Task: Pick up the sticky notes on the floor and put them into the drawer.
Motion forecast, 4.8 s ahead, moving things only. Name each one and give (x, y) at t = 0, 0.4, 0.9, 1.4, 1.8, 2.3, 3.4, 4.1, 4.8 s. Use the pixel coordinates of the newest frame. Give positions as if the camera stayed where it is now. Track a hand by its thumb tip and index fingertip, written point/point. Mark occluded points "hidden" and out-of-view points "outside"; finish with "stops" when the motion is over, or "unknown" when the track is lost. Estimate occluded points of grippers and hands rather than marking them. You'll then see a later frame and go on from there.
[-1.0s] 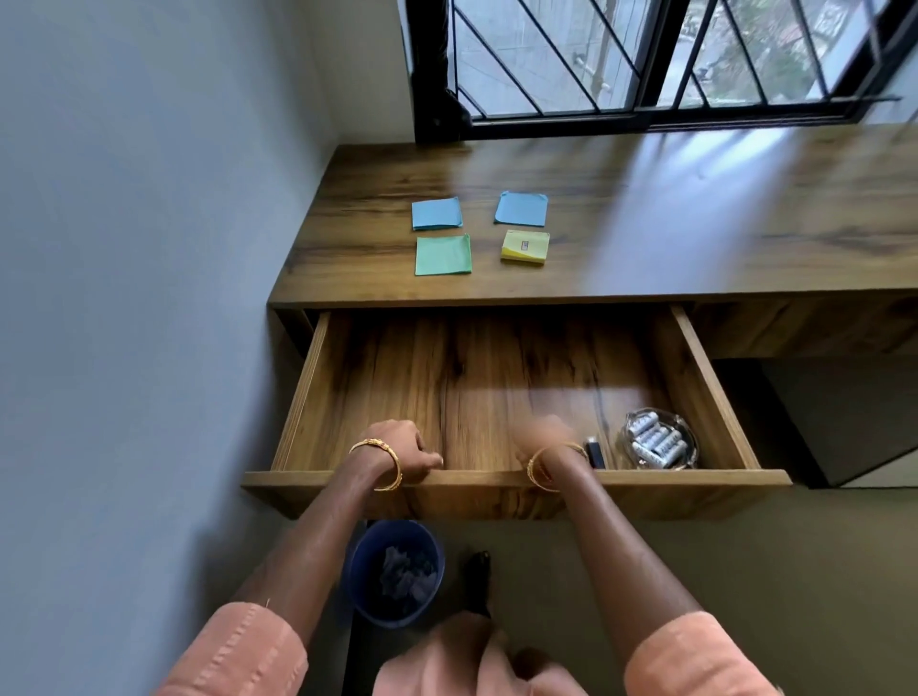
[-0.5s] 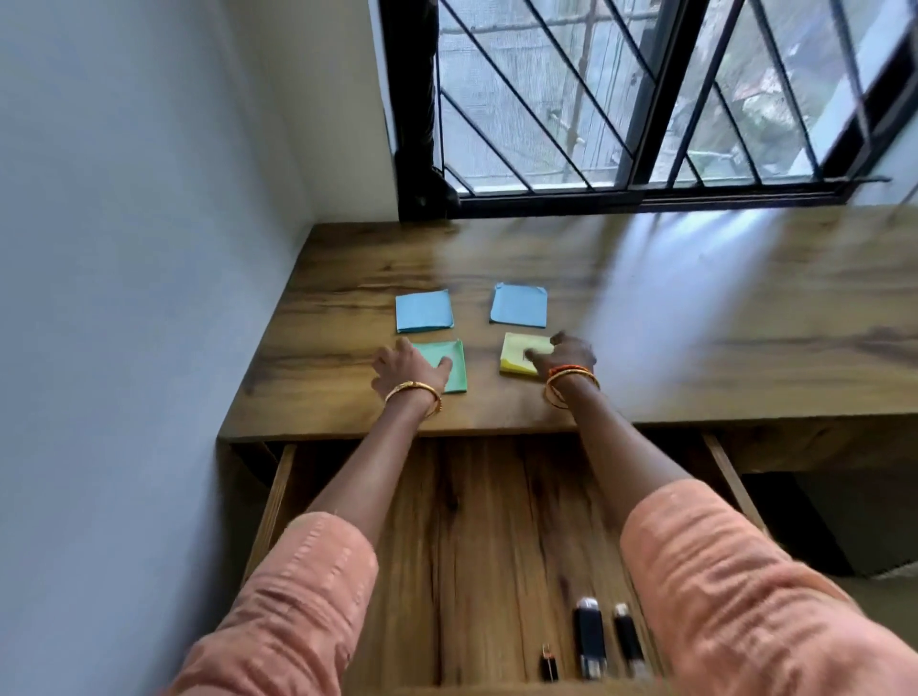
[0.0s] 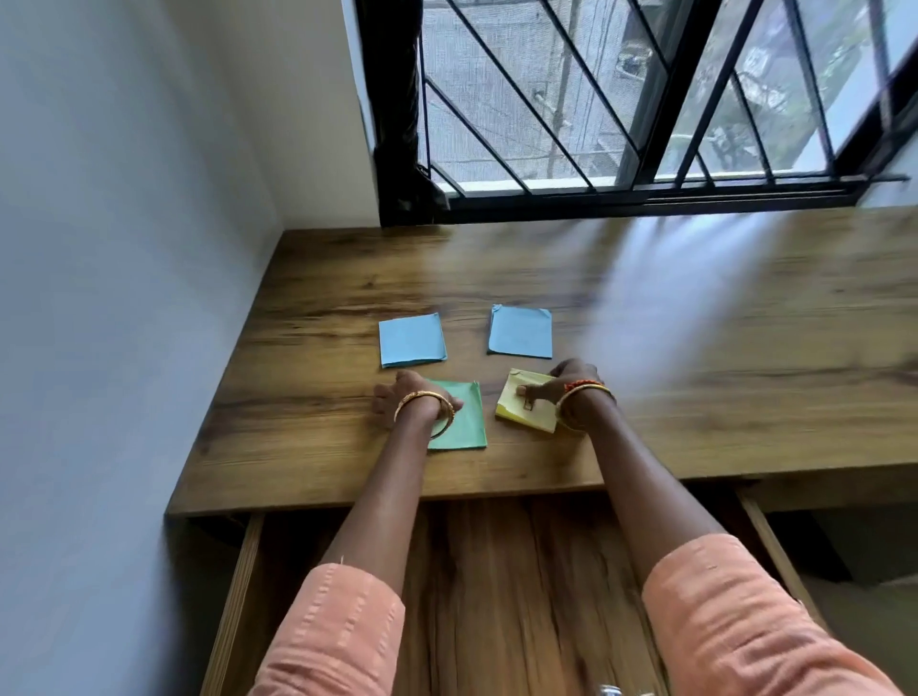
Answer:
green sticky note pad: (453, 415) (448, 548) outside outside outside outside stops
yellow sticky note pad: (528, 400) (547, 522) outside outside outside stops
blue sticky note pad: (412, 340) (412, 340) (412, 340) (412, 340) (412, 340) (412, 340) (419, 350) (415, 416) (426, 623)
blue sticky note pad: (521, 332) (521, 332) (521, 332) (521, 332) (521, 332) (521, 332) (516, 347) (515, 439) (518, 631)
left hand: (461, 403)/(400, 384) (416, 502)/(419, 487) (388, 695)/(396, 663) outside/(413, 672) outside/(408, 667) (411, 483)/(404, 502) (437, 358)/(380, 317) (426, 416)/(391, 394) (396, 594)/(427, 548)
right hand: (519, 391)/(549, 380) (565, 492)/(560, 473) (524, 693)/(515, 667) outside/(525, 686) outside/(538, 657) (513, 459)/(512, 459) (496, 352)/(526, 335) (520, 436)/(529, 424) (526, 608)/(518, 569)

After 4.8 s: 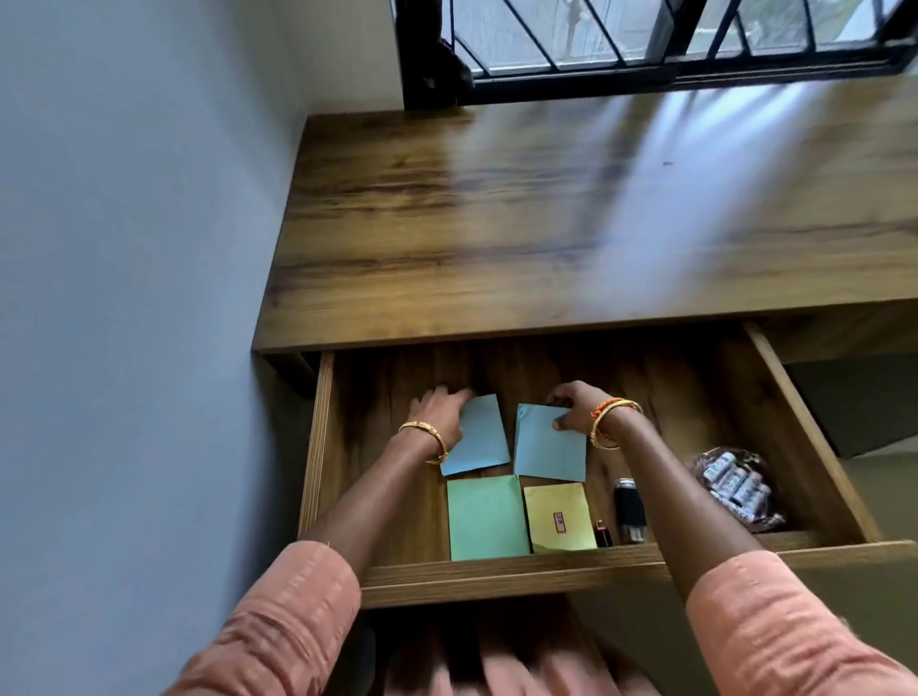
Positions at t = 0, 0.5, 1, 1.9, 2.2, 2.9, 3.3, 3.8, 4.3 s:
blue sticky note pad: (475, 435) (482, 443) (485, 443) (497, 458) (497, 458) hidden hidden hidden hidden
blue sticky note pad: (551, 442) (558, 448) (548, 451) (574, 461) (574, 461) hidden hidden hidden hidden
wooden desk drawer: (567, 471) (567, 471) (567, 471) (557, 480) (552, 450) (529, 361) (528, 362) (529, 357) (539, 354)
left hand: (447, 417)/(470, 386) (469, 429)/(476, 401) (486, 440)/(470, 399) (552, 515)/(536, 511) (537, 454)/(523, 444) (519, 317)/(510, 308) (527, 367)/(514, 309) (506, 351)/(518, 305) (530, 354)/(521, 309)
right hand: (557, 425)/(549, 401) (572, 426)/(555, 405) (554, 435)/(556, 402) (586, 519)/(592, 531) (573, 449)/(576, 456) (538, 313)/(545, 305) (537, 331)/(544, 305) (543, 350)/(550, 307) (536, 353)/(549, 307)

